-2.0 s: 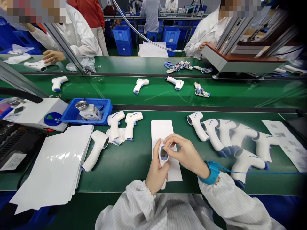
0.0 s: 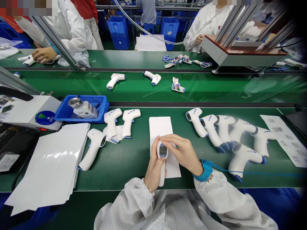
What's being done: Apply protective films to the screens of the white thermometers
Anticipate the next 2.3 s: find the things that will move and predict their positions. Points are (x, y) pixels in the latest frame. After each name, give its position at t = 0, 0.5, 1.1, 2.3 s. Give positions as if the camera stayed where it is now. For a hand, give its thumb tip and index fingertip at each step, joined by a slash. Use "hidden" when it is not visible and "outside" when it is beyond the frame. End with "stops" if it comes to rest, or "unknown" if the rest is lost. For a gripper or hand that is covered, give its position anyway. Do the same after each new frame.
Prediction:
white infrared thermometer: (162, 160) (162, 158) (161, 159) (147, 115)
left hand: (163, 153)/(157, 138) (161, 146)/(159, 138) (163, 149)/(158, 138) (148, 109)/(140, 99)
right hand: (165, 142)/(159, 141) (164, 146)/(166, 149) (168, 143)/(169, 136) (143, 120)/(149, 108)

